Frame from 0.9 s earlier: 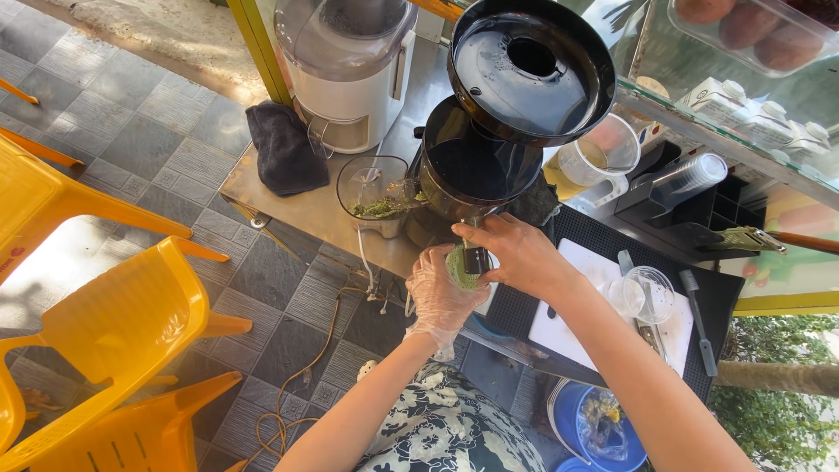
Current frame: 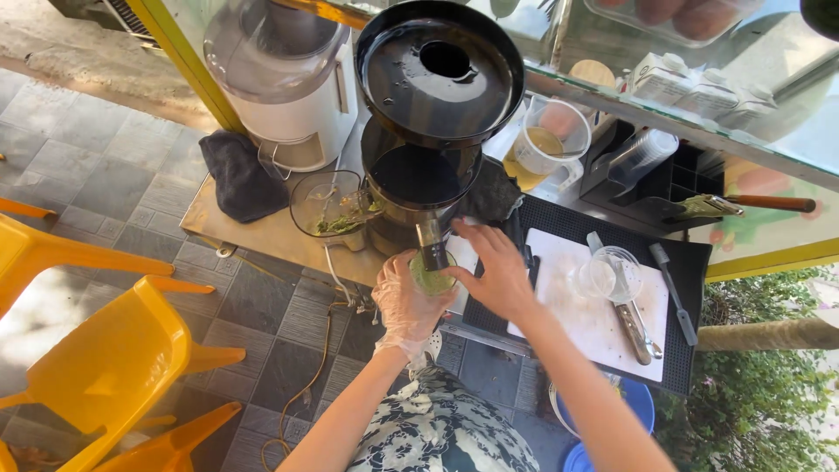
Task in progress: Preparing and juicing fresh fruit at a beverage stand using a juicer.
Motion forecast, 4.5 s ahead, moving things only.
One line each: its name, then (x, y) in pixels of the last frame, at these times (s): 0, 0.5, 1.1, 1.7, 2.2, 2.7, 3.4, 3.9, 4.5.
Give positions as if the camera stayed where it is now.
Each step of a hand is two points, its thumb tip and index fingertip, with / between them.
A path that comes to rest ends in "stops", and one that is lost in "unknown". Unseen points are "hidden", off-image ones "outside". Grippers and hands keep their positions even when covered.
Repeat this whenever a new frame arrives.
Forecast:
tall glass of green juice: (430, 274) (432, 277) (433, 275) (433, 269) (441, 285) (567, 317) outside outside (817, 83)
left hand: (453, 293)/(414, 251) (452, 303)/(409, 254) (452, 302)/(408, 256) (429, 317)/(391, 259) (414, 335)/(386, 281) (567, 386)/(553, 289) outside outside outside
right hand: (443, 283)/(442, 231) (473, 225)/(468, 224) (464, 216)/(455, 220) (413, 295)/(460, 229) (420, 316)/(472, 253) (555, 376)/(644, 270) outside outside outside

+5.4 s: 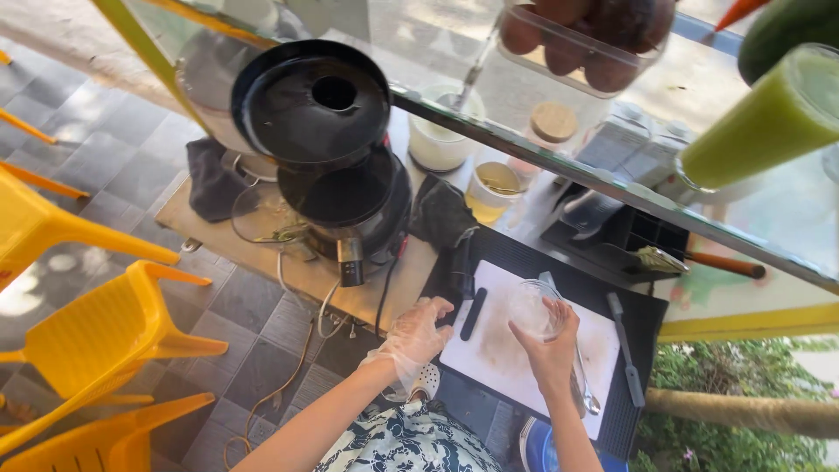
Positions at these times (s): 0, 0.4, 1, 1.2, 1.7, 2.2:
clear plastic cup: (535, 309) (460, 292) (269, 238) (224, 201) (177, 63) (261, 40)
left hand: (451, 332)/(447, 310) (442, 345)/(410, 265) (324, 275)/(229, 182) (284, 248)/(183, 144) (231, 136)/(129, 2) (273, 103)/outside
right hand: (510, 326)/(557, 300) (446, 325)/(479, 267) (403, 245)/(410, 223) (396, 262)/(408, 236) (430, 209)/(440, 183) (379, 92)/(356, 65)

